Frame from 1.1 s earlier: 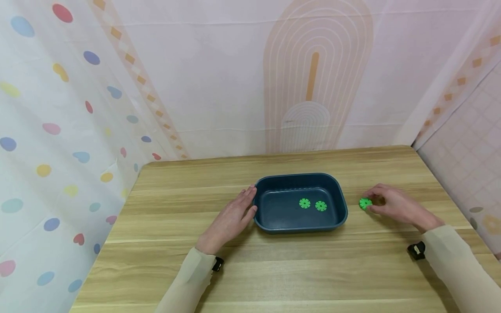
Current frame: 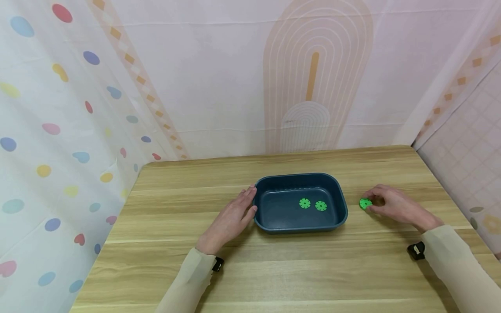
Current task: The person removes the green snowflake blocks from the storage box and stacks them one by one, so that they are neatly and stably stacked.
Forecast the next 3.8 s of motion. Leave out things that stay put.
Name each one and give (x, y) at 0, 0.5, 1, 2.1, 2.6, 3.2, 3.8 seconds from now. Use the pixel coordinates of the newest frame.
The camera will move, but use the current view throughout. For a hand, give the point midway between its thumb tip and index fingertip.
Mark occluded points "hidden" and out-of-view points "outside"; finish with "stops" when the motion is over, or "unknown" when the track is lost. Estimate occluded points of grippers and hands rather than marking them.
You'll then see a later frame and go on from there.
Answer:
right hand: (352, 204) (351, 203) (343, 192) (301, 199) (291, 201) (285, 204) (283, 205)

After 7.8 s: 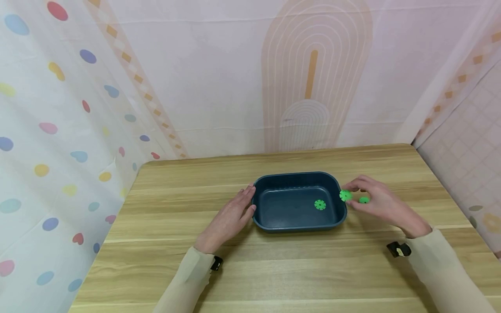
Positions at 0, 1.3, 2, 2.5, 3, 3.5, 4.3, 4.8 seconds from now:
green snowflake block: (345, 196) (367, 199) stops
right hand: (332, 197) (354, 200) (352, 201) (352, 202) (351, 202) (351, 200) (328, 197) (302, 202)

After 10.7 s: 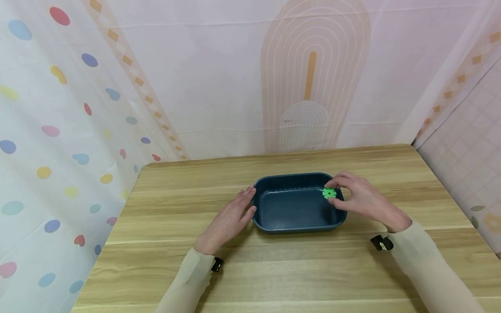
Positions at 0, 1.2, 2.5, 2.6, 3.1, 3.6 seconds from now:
green snowflake block: (330, 193) (356, 193) (366, 199) stops
right hand: (315, 195) (341, 194) (351, 199) stops

